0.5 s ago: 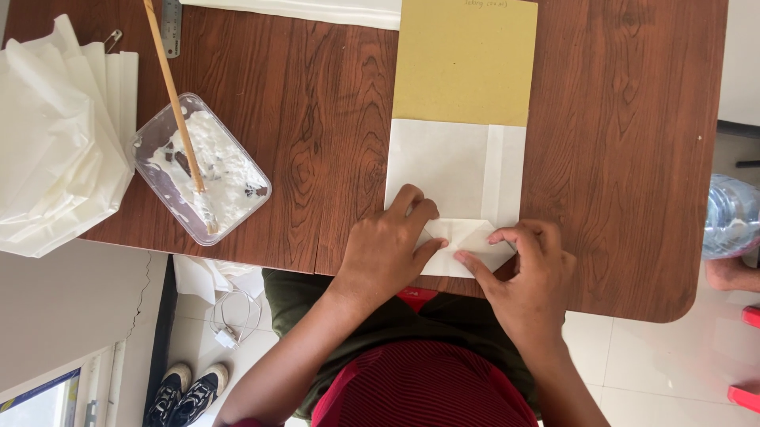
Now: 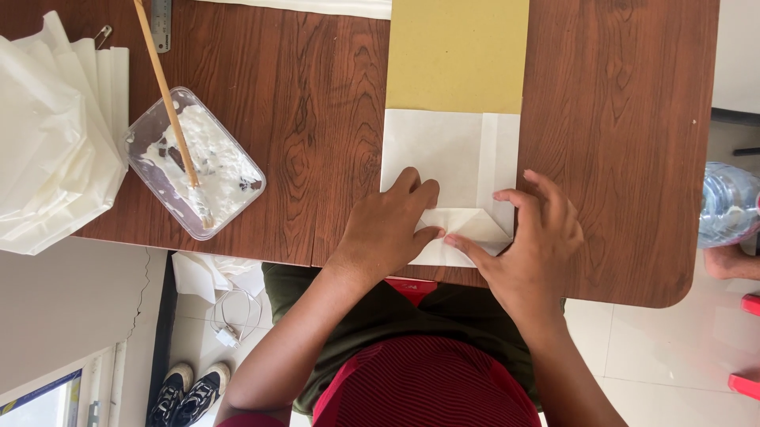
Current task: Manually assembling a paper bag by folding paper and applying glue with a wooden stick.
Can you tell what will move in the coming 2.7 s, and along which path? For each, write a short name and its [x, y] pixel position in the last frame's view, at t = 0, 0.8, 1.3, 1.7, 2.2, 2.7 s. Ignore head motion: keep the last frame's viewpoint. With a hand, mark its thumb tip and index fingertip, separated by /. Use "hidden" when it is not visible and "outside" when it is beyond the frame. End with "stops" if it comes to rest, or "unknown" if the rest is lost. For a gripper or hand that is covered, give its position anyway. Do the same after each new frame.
white paper bag with yellow cardboard insert: [449, 185] [450, 185] [452, 187] [451, 186] [454, 193] [450, 220]
left hand: [438, 231]/[425, 205] [436, 230]/[424, 208] [431, 237]/[424, 212] [427, 257]/[431, 211] [424, 285]/[423, 259] [413, 312]/[424, 294]
right hand: [446, 239]/[500, 202] [433, 248]/[488, 170] [439, 241]/[495, 176] [452, 233]/[465, 211] [462, 283]/[466, 263] [462, 310]/[448, 337]

